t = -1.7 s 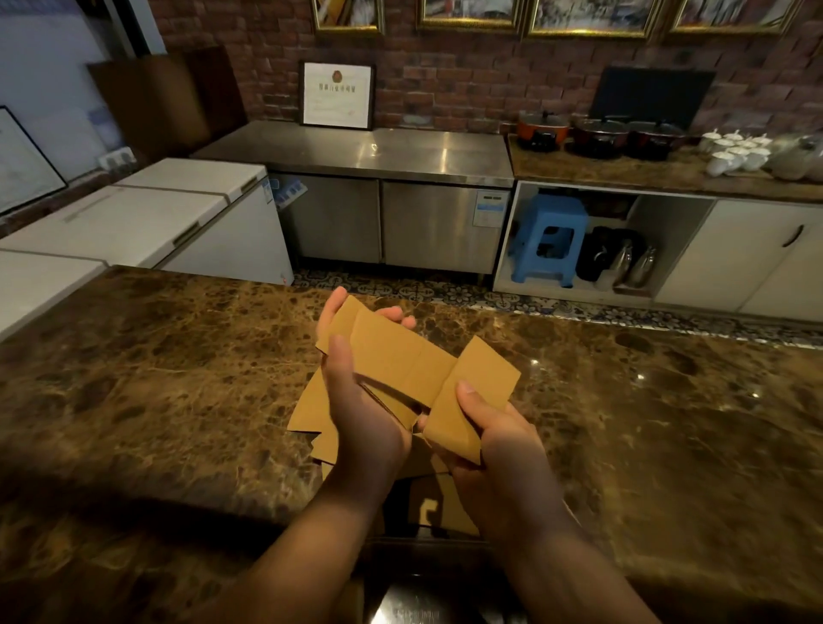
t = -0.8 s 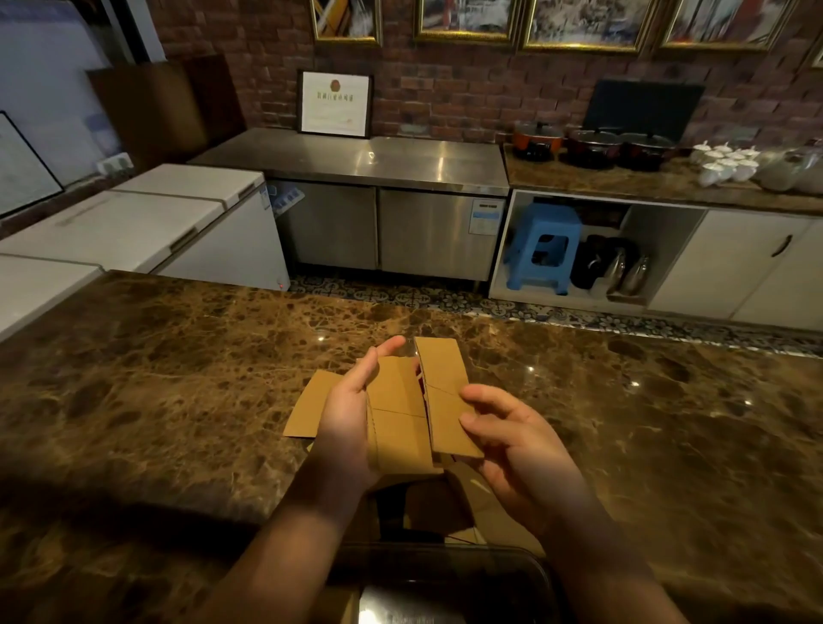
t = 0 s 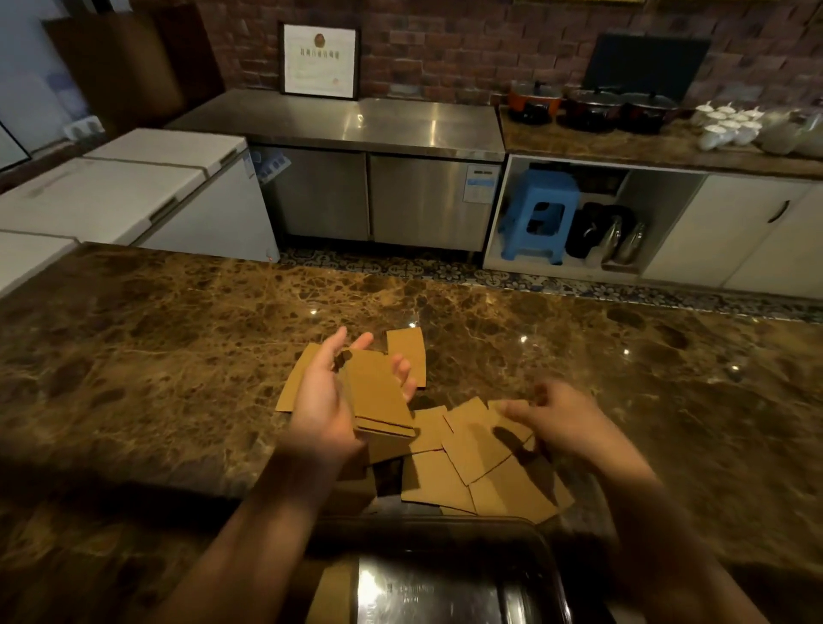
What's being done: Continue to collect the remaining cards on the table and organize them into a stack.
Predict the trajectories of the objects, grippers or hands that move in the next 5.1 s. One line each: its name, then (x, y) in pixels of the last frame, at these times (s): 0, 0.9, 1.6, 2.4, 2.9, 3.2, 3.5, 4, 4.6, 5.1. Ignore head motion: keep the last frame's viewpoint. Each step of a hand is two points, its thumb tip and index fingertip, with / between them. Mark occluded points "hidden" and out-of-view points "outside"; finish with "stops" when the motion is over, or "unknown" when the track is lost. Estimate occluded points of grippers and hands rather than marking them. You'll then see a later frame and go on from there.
stack of brown cardboard cards: (375, 392) (381, 392) (385, 388) (388, 389) (384, 395) (371, 400) (387, 398) (373, 366) (382, 394) (383, 368)
few brown cardboard cards: (478, 440) (506, 354) (483, 390) (471, 384) (472, 390) (425, 368) (466, 369) (474, 362) (447, 340) (470, 351)
left hand: (348, 326)/(379, 334) (388, 339)/(393, 323) (404, 349)/(395, 304) (405, 352)/(396, 317) (398, 336)/(400, 323) (365, 304)/(404, 329) (416, 362)/(434, 319) (375, 319)/(385, 290) (388, 314)/(415, 321) (393, 339)/(404, 293)
right hand: (495, 404)/(517, 403) (513, 349)/(516, 333) (483, 386)/(482, 341) (463, 372)/(464, 352) (460, 370)/(450, 343) (467, 381)/(454, 362) (456, 407)/(432, 403) (475, 342)/(482, 310) (467, 365)/(465, 350) (478, 374)/(459, 360)

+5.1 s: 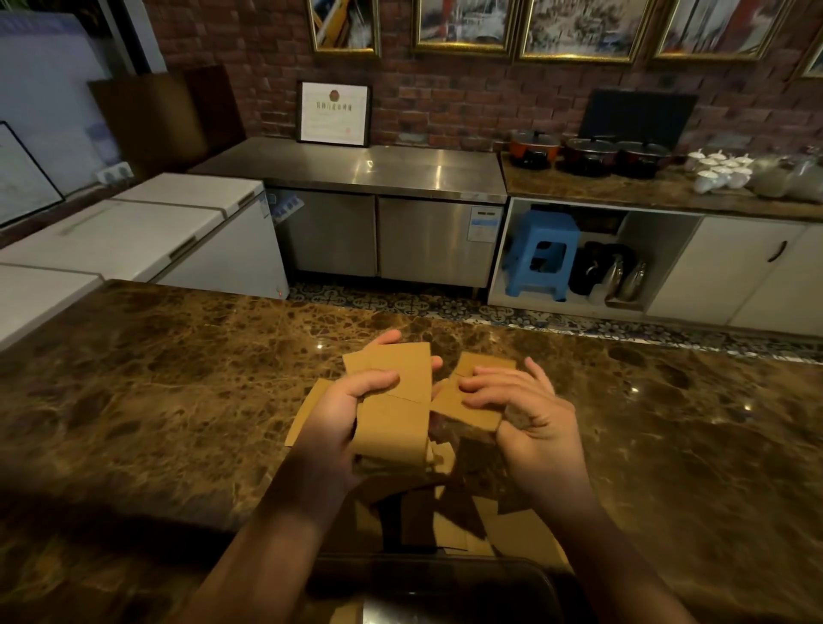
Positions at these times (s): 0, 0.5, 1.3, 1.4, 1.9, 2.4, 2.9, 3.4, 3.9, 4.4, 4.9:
stack of brown cardboard cards: (391, 405) (396, 426) (363, 447) (350, 446) (328, 441) (341, 437) (392, 433) (400, 426) (397, 425) (395, 410) (415, 438)
pair of brown cardboard cards: hidden hidden (502, 532) (502, 532) (522, 497) (441, 501) (488, 414) (480, 380) (453, 435) (490, 411) (462, 392)
left hand: (401, 377)/(411, 334) (390, 352)/(414, 356) (365, 383)/(385, 392) (359, 398)/(374, 394) (342, 397)/(359, 390) (349, 392)/(370, 403) (403, 390)/(403, 365) (403, 357)/(417, 348) (406, 386)/(416, 368) (409, 406)/(388, 336) (422, 406)/(429, 376)
right hand: (482, 412)/(463, 398) (480, 390)/(496, 362) (502, 474)/(486, 437) (505, 536)/(492, 463) (521, 509)/(527, 490) (447, 535)/(447, 493) (493, 411)/(480, 394) (478, 394)/(476, 361) (470, 451)/(435, 432) (481, 405)/(461, 387) (450, 387)/(447, 375)

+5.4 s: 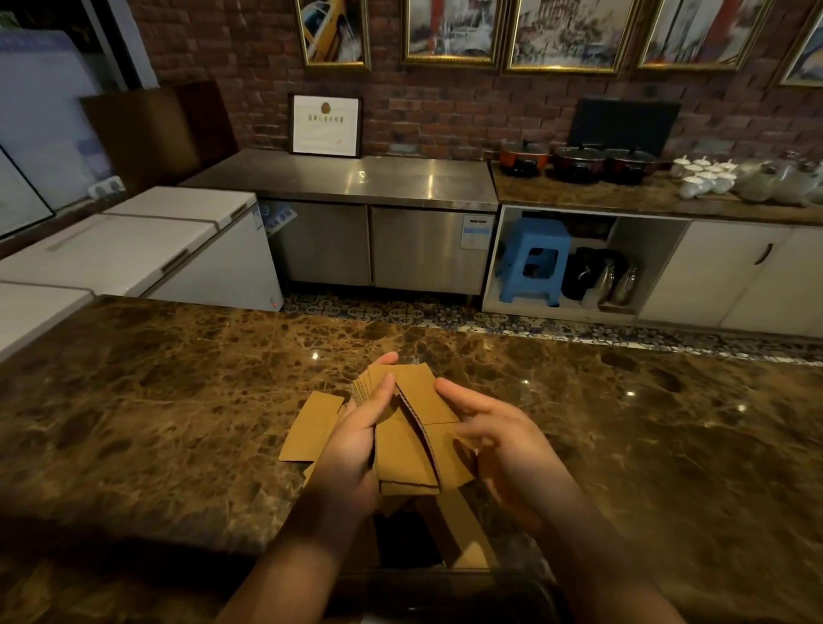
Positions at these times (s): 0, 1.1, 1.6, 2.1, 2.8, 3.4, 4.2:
stack of brown cardboard cards: (406, 431) (280, 408) (336, 434) (372, 433) (409, 425) (441, 410) (540, 442)
left hand: (393, 380)/(401, 356) (273, 372)/(273, 347) (330, 394)/(332, 370) (367, 391)/(372, 368) (393, 365)/(412, 348) (440, 386)/(442, 337) (507, 395)/(512, 417)
right hand: (451, 426)/(430, 384) (423, 465)/(454, 445) (462, 549)/(469, 488) (451, 522)/(460, 491) (421, 458)/(417, 438) (493, 454)/(462, 370) (530, 453)/(552, 424)

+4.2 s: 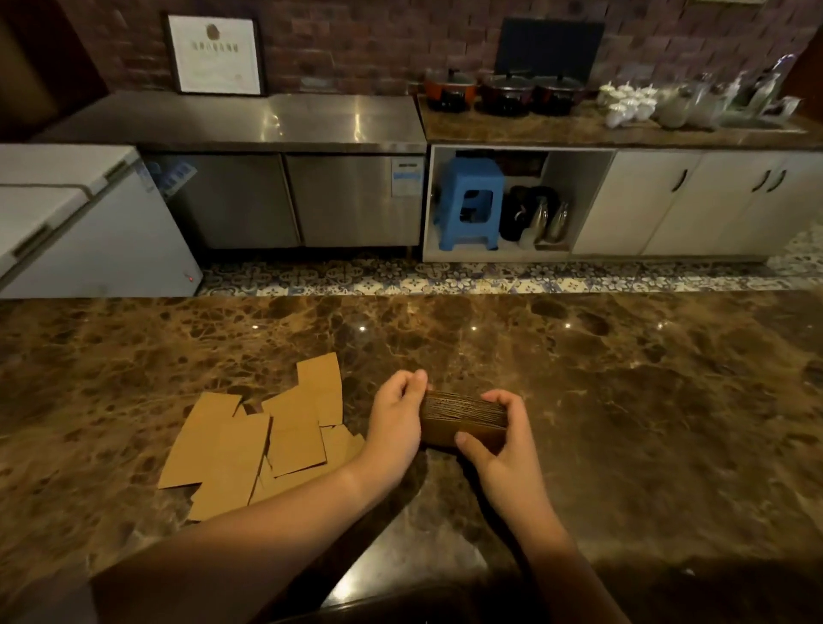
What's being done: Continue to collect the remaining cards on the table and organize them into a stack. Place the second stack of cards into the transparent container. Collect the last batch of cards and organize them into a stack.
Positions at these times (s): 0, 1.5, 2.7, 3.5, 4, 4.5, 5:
stack of brown cardboard cards: (463, 421) (463, 424) (376, 516) outside outside stops
stack of brown cardboard cards: (234, 461) (234, 461) (234, 461) (234, 461) (234, 461) (239, 449) (247, 441)
left hand: (425, 371)/(432, 396) (427, 377)/(437, 367) outside outside outside (250, 461)/(204, 436) (257, 446)/(245, 435)
right hand: (453, 434)/(474, 400) (454, 449)/(469, 409) outside outside outside (285, 454)/(318, 435) (255, 443)/(268, 448)

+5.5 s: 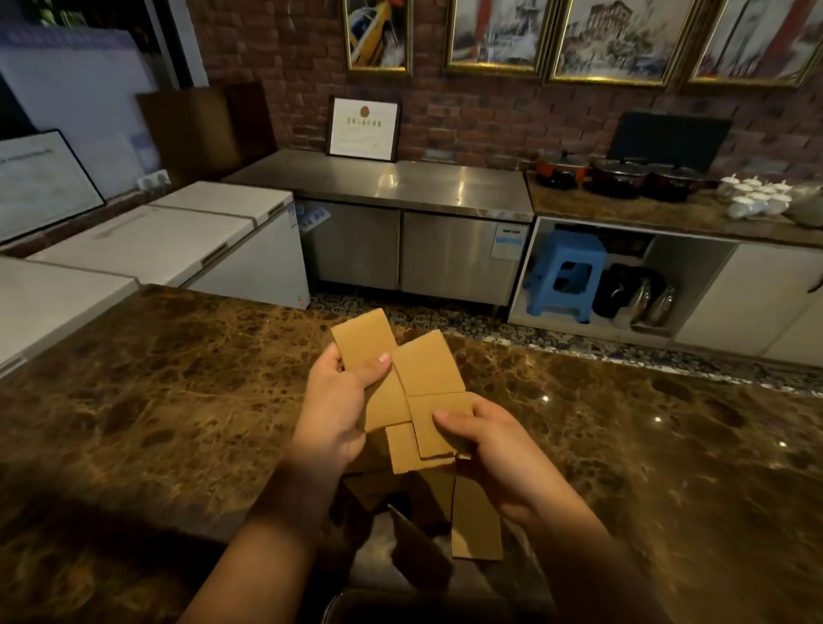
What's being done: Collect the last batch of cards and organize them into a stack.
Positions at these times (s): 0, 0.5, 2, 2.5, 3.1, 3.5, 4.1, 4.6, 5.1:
stack of brown cardboard cards: (373, 364) (405, 386) (361, 421) (345, 430) (350, 432) (347, 429) (422, 449) (413, 448) (396, 435)
pair of brown cardboard cards: (476, 521) (476, 521) (476, 521) (470, 478) (438, 507) (487, 498) (498, 416) (491, 406) (489, 414)
left hand: (387, 354)/(374, 336) (394, 368)/(397, 357) (361, 384)/(363, 362) (343, 393)/(345, 375) (344, 395)/(347, 378) (342, 391)/(346, 374) (439, 365)/(478, 391) (430, 429)/(455, 380) (404, 376)/(420, 357)
right hand: (436, 409)/(424, 400) (480, 407)/(470, 390) (458, 410)/(484, 449) (468, 511)/(493, 468) (449, 534)/(452, 489) (485, 497)/(477, 466) (479, 407)/(468, 377) (480, 379)/(468, 368) (510, 372)/(491, 392)

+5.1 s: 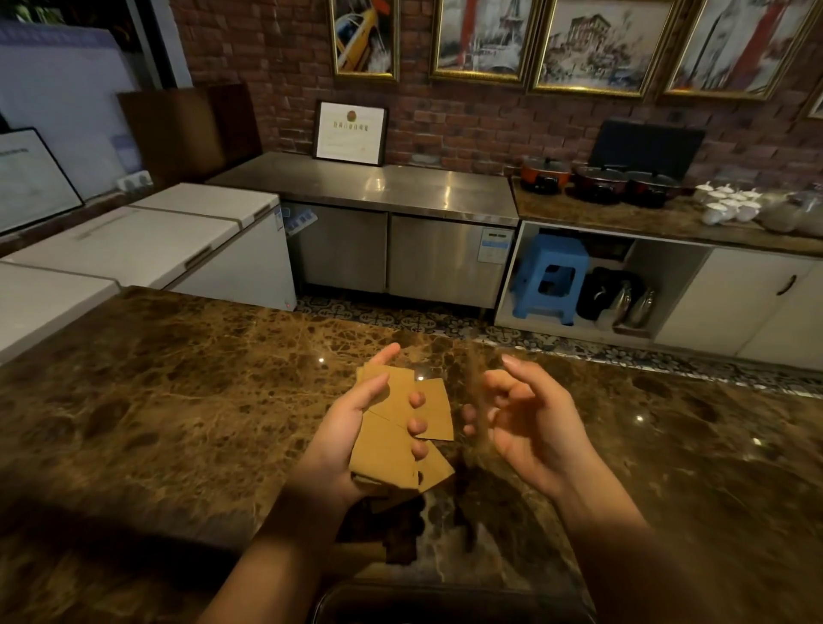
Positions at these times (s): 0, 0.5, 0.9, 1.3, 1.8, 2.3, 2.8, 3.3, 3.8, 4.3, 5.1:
stack of brown cardboard cards: (386, 431) (392, 422) (390, 425) (394, 446) (307, 458) (283, 455) (310, 460) (373, 428) (396, 439) (382, 424) (267, 447)
pair of brown cardboard cards: (477, 405) (418, 410) (425, 412) hidden hidden hidden hidden hidden hidden hidden hidden
brown cardboard card: (435, 408) hidden hidden hidden (428, 402) (390, 406) (370, 407) (451, 386) (436, 407) (425, 404) hidden
left hand: (394, 373)/(409, 354) (380, 362)/(401, 349) (361, 358)/(406, 359) (404, 408)/(408, 370) (305, 427)/(310, 395) (283, 420)/(294, 396) (315, 420)/(326, 407) (371, 379)/(354, 347) (399, 375)/(405, 370) (367, 372)/(392, 348) (268, 416)/(264, 384)
right hand: (497, 367)/(480, 386) (423, 421)/(441, 363) (444, 420)/(437, 414) (418, 429)/(392, 421) (397, 411)/(447, 398) (389, 397)/(386, 408) (374, 399)/(374, 405) (454, 371)/(434, 376) (443, 389)/(423, 395) (431, 384)/(414, 408) (347, 545)/(332, 514)

